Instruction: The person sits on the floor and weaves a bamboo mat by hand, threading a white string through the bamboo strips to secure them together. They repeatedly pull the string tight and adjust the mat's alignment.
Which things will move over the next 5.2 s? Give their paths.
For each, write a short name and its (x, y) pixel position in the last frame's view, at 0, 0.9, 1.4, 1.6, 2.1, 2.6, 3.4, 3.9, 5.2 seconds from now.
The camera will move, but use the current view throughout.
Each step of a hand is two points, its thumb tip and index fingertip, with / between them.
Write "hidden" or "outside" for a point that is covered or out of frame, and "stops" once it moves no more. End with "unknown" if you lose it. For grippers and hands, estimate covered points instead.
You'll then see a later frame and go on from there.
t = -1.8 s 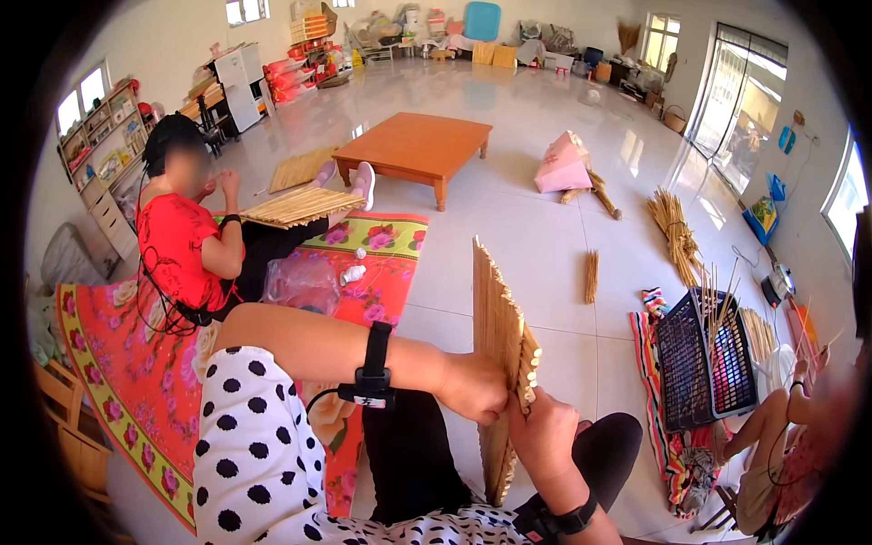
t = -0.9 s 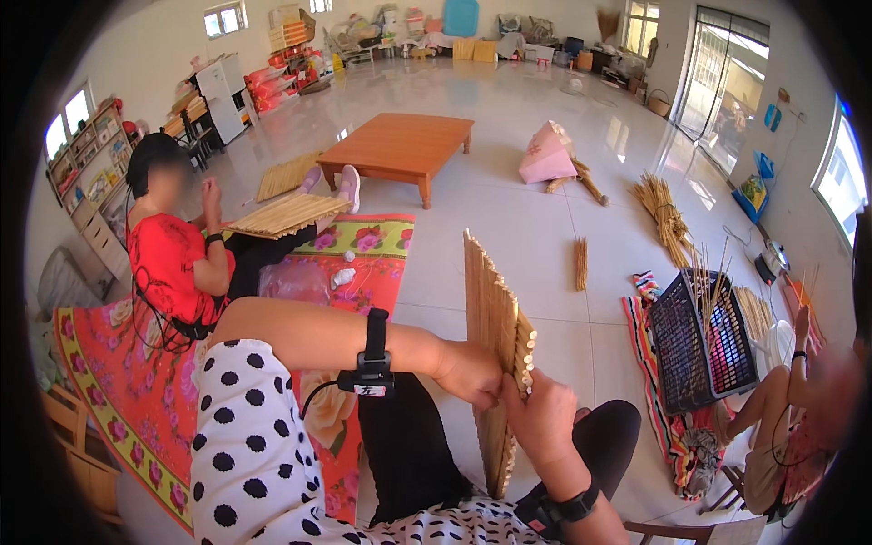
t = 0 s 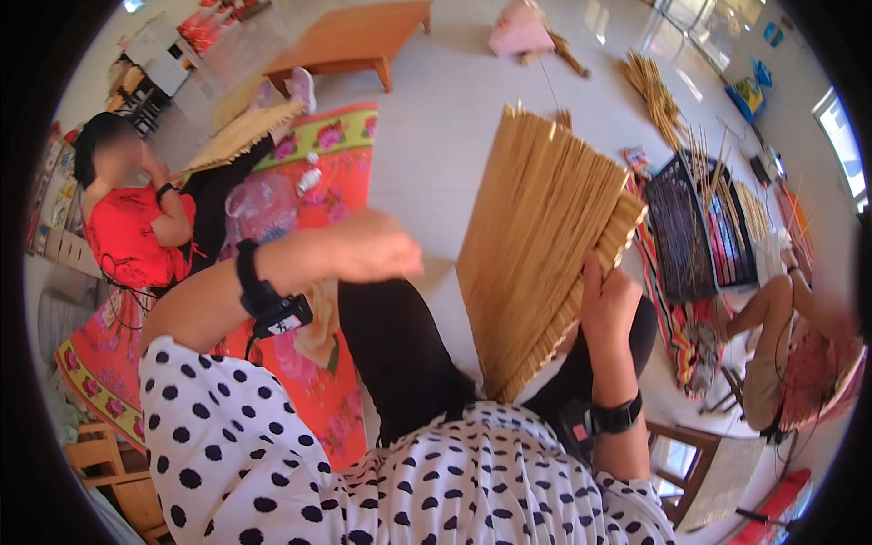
woven bamboo stick mat: (542, 238) (475, 226) (433, 217) (439, 213) (520, 228) (511, 220) (508, 216) (503, 228) (481, 203)
white string with needle: hidden hidden (443, 261) (451, 247) (504, 261) (505, 275) (449, 266) (484, 270) (476, 300)
left hand: (411, 270)/(403, 270) (475, 289)/(474, 283) (431, 294)/(449, 281) (441, 291)/(450, 285) (361, 307)/(343, 304) (521, 263)/(500, 277) (389, 263)/(386, 260) (401, 212)/(417, 211) (465, 305)/(464, 291)
right hand: (586, 253)/(596, 275) (473, 313)/(503, 292) (450, 321)/(467, 296) (459, 310)/(475, 291) (532, 272)/(550, 287) (524, 280)/(542, 288) (525, 283)/(544, 297) (522, 283)/(542, 298) (492, 307)/(511, 277)

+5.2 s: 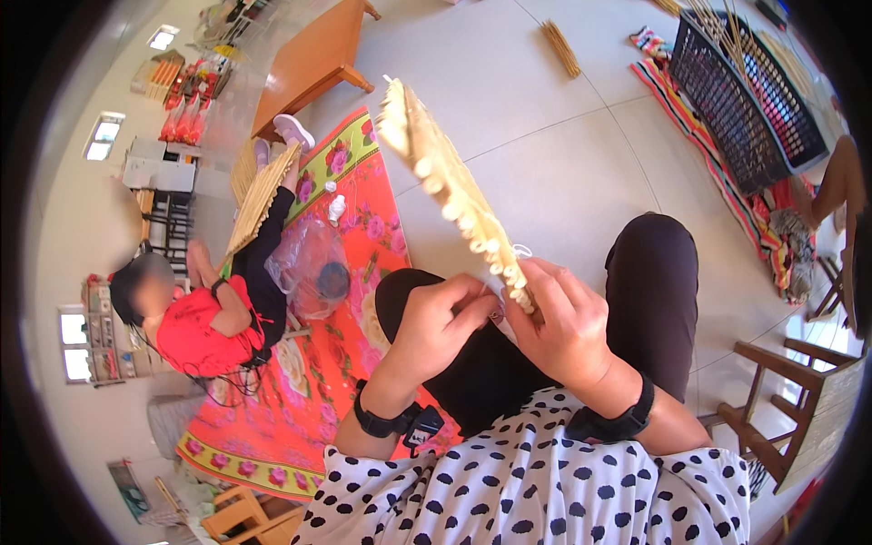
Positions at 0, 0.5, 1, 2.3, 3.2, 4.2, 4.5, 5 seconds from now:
woven bamboo stick mat: (452, 188) (449, 198) (448, 204) (453, 240) (505, 180) (518, 187) (503, 173) (497, 162)
white string with needle: (499, 293) (375, 311) (422, 288) (416, 324) hidden (404, 331) (413, 329) (397, 328)
left hand: (487, 303)/(483, 286) (293, 272)/(300, 300) (340, 304)/(354, 290) (406, 345)/(394, 313) (526, 216)/(507, 263) (507, 149)/(522, 198) (502, 140)/(528, 193) (471, 152)/(490, 203)
right hand: (514, 300)/(519, 263) (528, 314)/(534, 280) (528, 327)/(526, 292) (520, 377)/(518, 351) (555, 265)/(578, 233) (564, 203)/(585, 194) (551, 186)/(570, 172) (560, 193)/(569, 174)

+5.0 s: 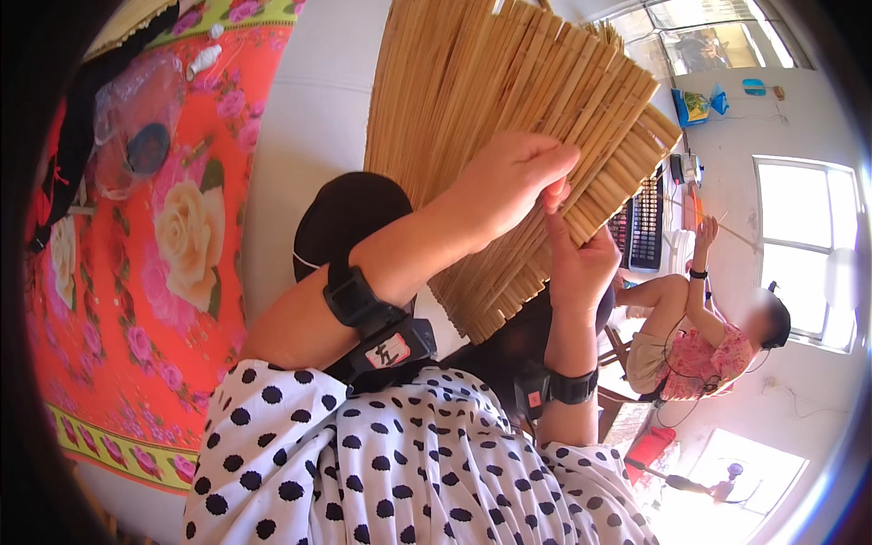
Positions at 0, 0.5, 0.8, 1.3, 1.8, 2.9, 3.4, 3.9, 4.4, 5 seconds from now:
woven bamboo stick mat: (504, 143) (443, 129) (323, 143) (324, 192) (311, 210) (319, 208) (323, 204) (325, 185) (338, 183) (499, 175)
white string with needle: (311, 263) (303, 283) (280, 147) (254, 184) (247, 207) (260, 198) (252, 199) (255, 227) (294, 225) (328, 343)
left hand: (580, 153)/(551, 195) (472, 209)/(438, 116) (317, 244)/(289, 173) (257, 292)/(229, 206) (266, 312)/(226, 228) (274, 299)/(230, 215) (288, 280)/(239, 214) (321, 285)/(283, 228) (365, 305)/(318, 233) (496, 293)/(482, 220)
right hand: (550, 209)/(559, 199) (401, 277)/(448, 173) (393, 367)/(367, 297) (511, 542)/(583, 544) (520, 491)/(573, 516) (504, 336)/(500, 296) (428, 385)/(398, 327) (419, 387)/(379, 327) (440, 344)/(424, 312) (490, 261)/(517, 273)

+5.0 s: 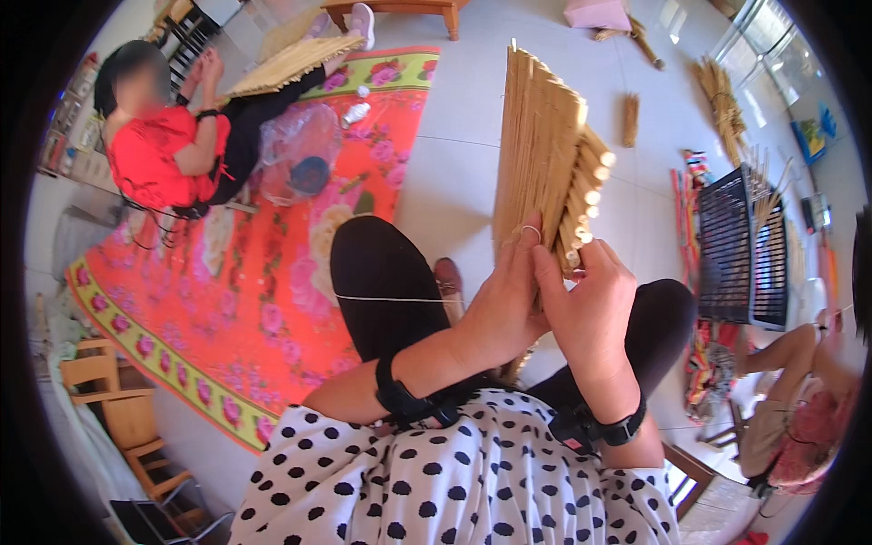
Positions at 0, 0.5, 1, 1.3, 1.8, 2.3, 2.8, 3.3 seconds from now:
woven bamboo stick mat: (545, 177) (564, 218) (571, 207) (575, 212) (594, 207) (598, 196) stops
white string with needle: (402, 300) (413, 298) (473, 282) (480, 279) (483, 266) (504, 260) (512, 264) (523, 288)
left hand: (559, 292)/(539, 218) (365, 243)/(360, 217) (368, 295)/(367, 265) (374, 285)/(377, 270) (387, 272)/(393, 268) (419, 272)/(429, 286) (441, 260)/(450, 280) (439, 264)/(441, 270)
right hand: (539, 248)/(571, 266) (620, 238)/(638, 243) (624, 233)/(640, 240) (630, 236)/(647, 262) (681, 228)/(689, 222) (685, 220)/(698, 214) (678, 218)/(693, 212) (666, 231)/(676, 235)

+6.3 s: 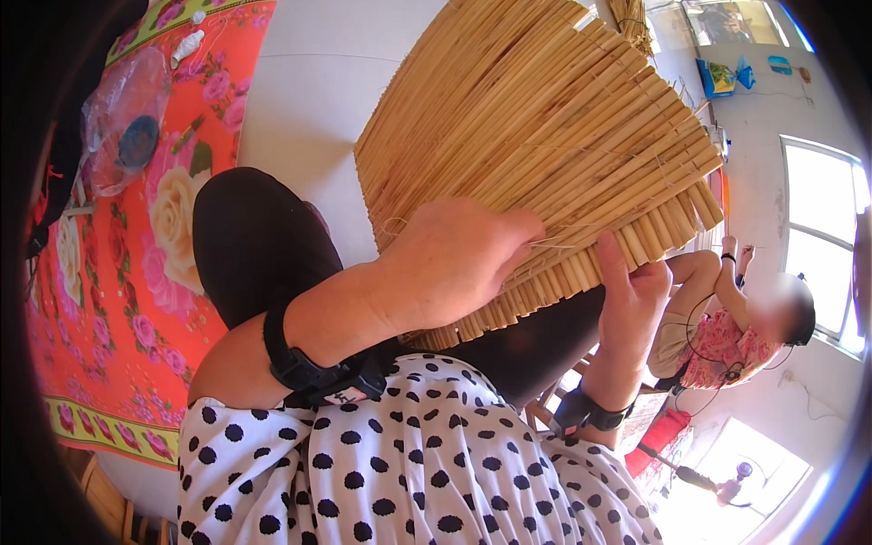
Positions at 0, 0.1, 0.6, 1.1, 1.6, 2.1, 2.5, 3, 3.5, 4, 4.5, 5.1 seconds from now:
woven bamboo stick mat: (531, 157) (531, 155) (538, 167) (539, 179) (531, 179) (526, 173) (527, 172) (527, 169) (528, 170) (526, 169) (486, 135) (372, 130)
white string with needle: (548, 245) (549, 245) (547, 232) (553, 232) (550, 227) (542, 238) (546, 241) (545, 243) (544, 243) (540, 241) (446, 246) (324, 220)
left hand: (515, 249)/(531, 233) (514, 247)/(526, 234) (508, 241)/(521, 229) (513, 239)/(525, 229) (510, 235)/(524, 224) (504, 232)/(524, 225) (507, 248)/(517, 239) (503, 250)/(515, 239) (497, 251)/(513, 239) (483, 243)/(510, 232) (399, 239)/(422, 231) (274, 290)/(278, 239)
right hand: (604, 232)/(608, 216) (588, 243)/(598, 226) (565, 245)/(578, 234) (559, 236)/(572, 226) (557, 225)/(569, 220) (535, 245)/(555, 231) (543, 245)/(561, 235) (542, 244)/(555, 240) (540, 247)/(555, 240) (536, 247)/(553, 238) (459, 257)/(500, 229) (386, 329)/(420, 240)

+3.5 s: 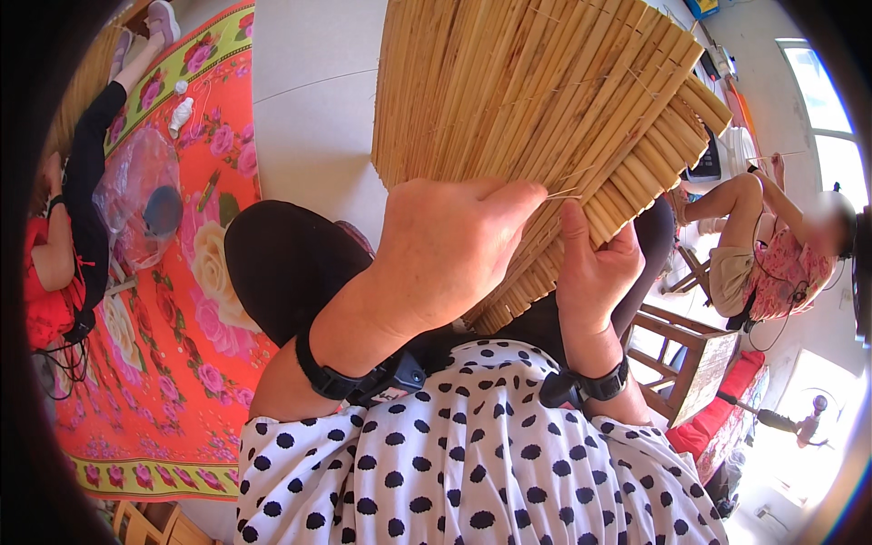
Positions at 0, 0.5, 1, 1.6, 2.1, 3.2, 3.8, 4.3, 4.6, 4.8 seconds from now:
woven bamboo stick mat: (531, 129) (529, 129) (471, 105) (356, 132) (326, 141) (310, 157) (316, 145) (317, 140) (309, 121) (307, 160)
white string with needle: (561, 195) (557, 194) (463, 220) (340, 226) (304, 249) (293, 262) (304, 248) (327, 220) (336, 187) (332, 189)
left hand: (518, 214)/(529, 198) (502, 210)/(525, 192) (415, 225)/(434, 212) (312, 301)/(304, 254) (283, 312)/(250, 255) (288, 314)/(269, 260) (315, 300)/(297, 242) (315, 283)/(297, 210) (198, 179)/(197, 18) (202, 168)/(230, 42)
right hand: (565, 203)/(579, 192) (561, 203)/(576, 191) (482, 229)/(513, 191) (425, 316)/(430, 219) (406, 328)/(403, 226) (397, 336)/(387, 236) (402, 332)/(390, 233) (403, 317)/(396, 219) (397, 293)/(394, 211) (412, 263)/(396, 202)

